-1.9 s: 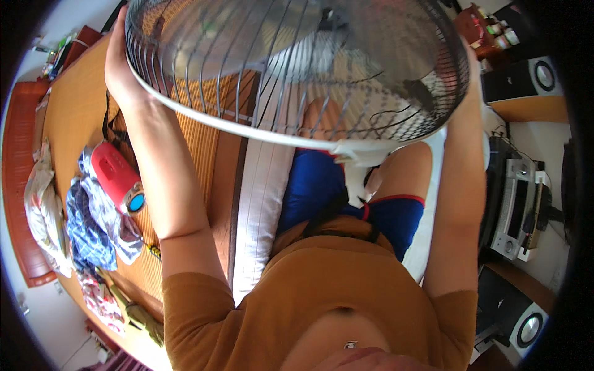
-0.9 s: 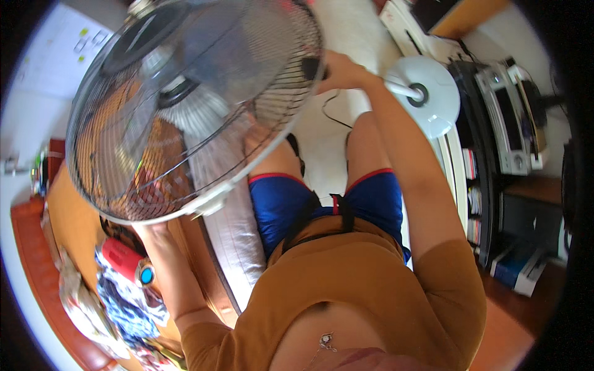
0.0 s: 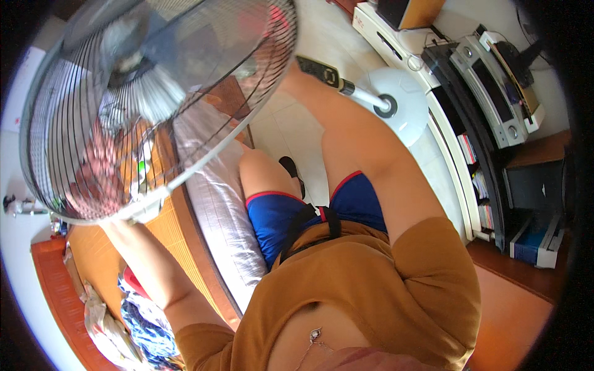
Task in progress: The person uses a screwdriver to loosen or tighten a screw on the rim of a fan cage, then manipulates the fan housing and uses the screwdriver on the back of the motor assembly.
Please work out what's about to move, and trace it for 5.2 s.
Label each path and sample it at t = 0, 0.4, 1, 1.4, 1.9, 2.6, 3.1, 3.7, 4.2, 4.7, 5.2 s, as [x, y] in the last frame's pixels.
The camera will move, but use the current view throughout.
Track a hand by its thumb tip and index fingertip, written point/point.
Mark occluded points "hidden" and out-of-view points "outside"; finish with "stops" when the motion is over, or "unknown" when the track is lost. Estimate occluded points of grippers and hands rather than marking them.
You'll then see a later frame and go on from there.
pedestal fan with wire cage: [153, 93] outside [437, 2] outside outside outside outside outside outside [399, 10] [420, 16]
left hand: [61, 183]/[71, 153] [95, 17]/outside [468, 38]/outside outside outside outside outside outside outside [311, 55]/[302, 35] [288, 140]/[286, 131]
right hand: [239, 79]/[238, 52] [338, 12]/outside [402, 7]/[423, 6] [485, 47]/[464, 32] [518, 66]/[505, 36] [505, 44]/[504, 32] [487, 5]/[495, 4] [481, 5]/[487, 4] [524, 62]/[509, 44] [412, 77]/[408, 74] [412, 49]/[411, 49]

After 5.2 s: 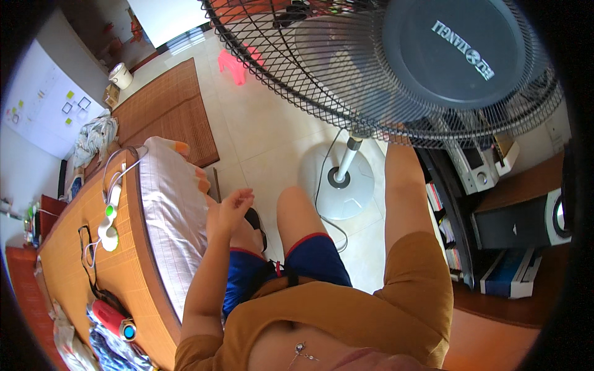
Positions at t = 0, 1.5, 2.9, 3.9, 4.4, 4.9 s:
pedestal fan with wire cage: [399, 70] [477, 82] [477, 82] [430, 73] [438, 76] [448, 72]
black fan power cord: [318, 181] [376, 216] [400, 179] [358, 151] [347, 149] [345, 141]
left hand: [250, 201]/[250, 190] [284, 206]/[286, 196] [307, 190]/[310, 183] [309, 208]/[310, 205] [301, 194]/[300, 191] [320, 193]/[318, 187]
right hand: [386, 105]/[386, 104] [444, 162]/[438, 164] [386, 145]/[383, 144] [382, 115]/[397, 113] [375, 105]/[409, 110] [388, 97]/[424, 104]

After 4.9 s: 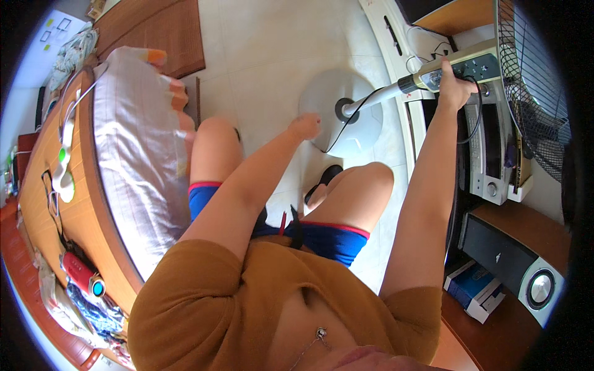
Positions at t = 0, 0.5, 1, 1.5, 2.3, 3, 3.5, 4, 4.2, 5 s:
pedestal fan with wire cage: [515, 79] [481, 62] [483, 80] [517, 62] hidden hidden hidden [532, 96] [526, 89] [523, 50]
black fan power cord: [381, 91] [376, 87] [368, 52] [395, 66] [487, 165] [503, 229] [479, 252] [439, 237] [418, 233] [348, 186]
left hand: [319, 129]/[318, 121] [360, 137]/[351, 119] [311, 55]/[304, 53] [379, 51]/[377, 49] outside [446, 13]/outside outside outside outside [342, 188]/[350, 182]
right hand: [440, 59]/[474, 88] [448, 54]/[477, 77] [451, 68]/[476, 82] [420, 57]/[452, 76] [527, 209]/[519, 197] [503, 253]/[508, 249] [482, 260]/[483, 254] [445, 261]/[447, 252] [424, 255]/[426, 246] [515, 234]/[536, 193]

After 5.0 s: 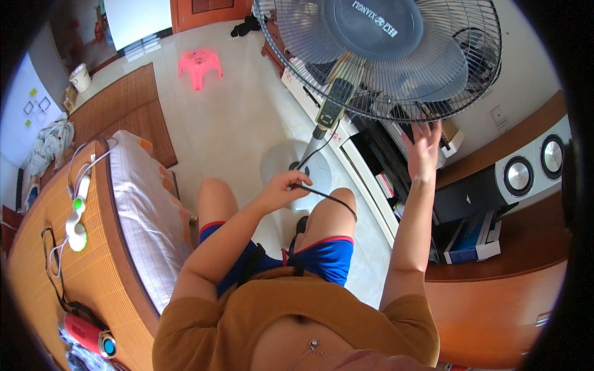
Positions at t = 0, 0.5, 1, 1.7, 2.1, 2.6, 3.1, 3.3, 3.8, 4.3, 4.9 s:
pedestal fan with wire cage: [376, 51] [370, 44] [379, 49] [372, 51] [369, 51] [359, 41] [346, 47] [343, 47] outside outside outside
black fan power cord: [311, 190] [307, 198] [306, 202] [304, 211] [300, 215] [299, 220] [291, 225] [287, 223] [278, 221] [291, 173] [295, 168]
left hand: [307, 193]/[311, 187] [304, 204]/[308, 196] [304, 206]/[307, 203] [298, 215]/[303, 209] [295, 218]/[300, 214] [293, 223]/[296, 220] [289, 227]/[293, 222] [286, 223]/[291, 219] [275, 223]/[278, 219] [277, 220]/[276, 213] [284, 220]/[282, 212]
right hand: [419, 138]/[431, 117] [401, 105]/[433, 94] [409, 111]/[434, 96] [398, 113]/[424, 104] [422, 122]/[455, 115] [459, 71]/[461, 72] [451, 79]/[460, 75] [458, 96]/[472, 85] [366, 113]/[412, 95] [371, 119]/[417, 105] [365, 116]/[414, 96]

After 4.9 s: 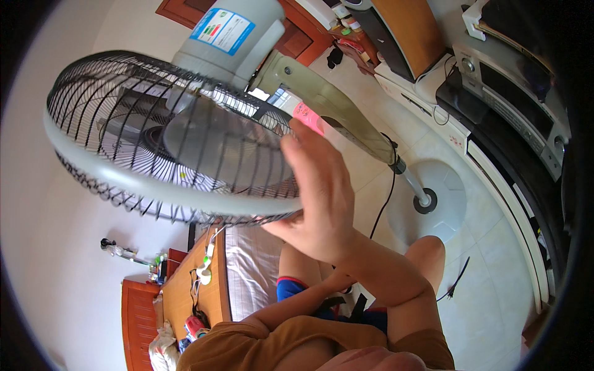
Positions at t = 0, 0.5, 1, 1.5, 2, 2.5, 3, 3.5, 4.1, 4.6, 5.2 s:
pedestal fan with wire cage: [181, 134] [284, 86] [324, 71] [357, 84] [357, 84] [357, 84] [193, 136] [190, 156] [192, 147] [183, 126] [183, 128]
yellow and black screwdriver: hidden hidden outside outside [194, 327] [492, 248] [380, 92] [363, 88] [354, 87] [342, 62] [343, 56]
black fan power cord: [379, 218] [400, 263] stops
left hand: [362, 278]/[365, 268] [344, 265]/[346, 254] [233, 269]/[232, 265] [197, 349]/[196, 354] [202, 320]/[201, 316] [339, 223]/[342, 210] [337, 113]/[284, 94] [316, 93]/[290, 81] [310, 90]/[291, 82] [312, 85]/[296, 77] [316, 86]/[296, 77]
right hand: [266, 208]/[282, 140] [293, 204]/[355, 117] [369, 181]/[410, 127] [413, 237]/[448, 219] [259, 326]/[248, 302] [463, 285]/[492, 271] [409, 134]/[406, 97] [402, 128]/[392, 94] [398, 122]/[385, 87] [353, 88]/[339, 49] [358, 73]/[355, 38]

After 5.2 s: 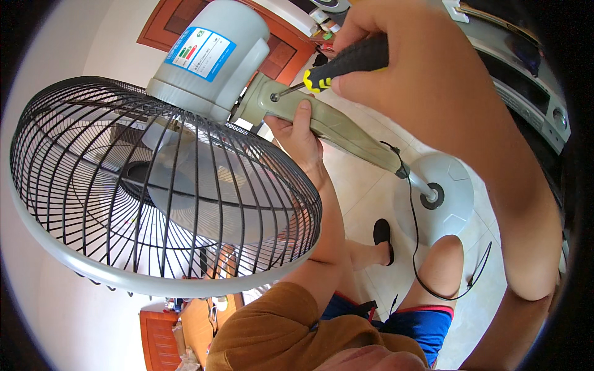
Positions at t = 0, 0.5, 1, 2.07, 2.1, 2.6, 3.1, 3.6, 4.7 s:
pedestal fan with wire cage: [172, 167] [173, 161] [172, 169] [175, 158] [176, 158] [201, 119] [184, 203] [179, 203] [235, 114]
yellow and black screwdriver: [329, 74] [323, 102] [368, 116] [308, 104] [312, 105] [496, 248] [211, 339] hidden [183, 370]
left hand: [303, 103]/[281, 96] [308, 101]/[282, 92] [310, 103]/[281, 92] [309, 103]/[282, 94] [309, 103]/[282, 94] [323, 147]/[303, 137] [231, 303]/[241, 304] [236, 334]/[233, 334] [228, 163]/[255, 127]
right hand: [348, 89]/[340, 48] [369, 114]/[377, 91] [384, 129]/[389, 88] [381, 157]/[382, 93] [386, 163]/[389, 95] [484, 286]/[490, 249] [288, 319]/[315, 324] [221, 242]/[177, 66] [241, 245]/[176, 79]

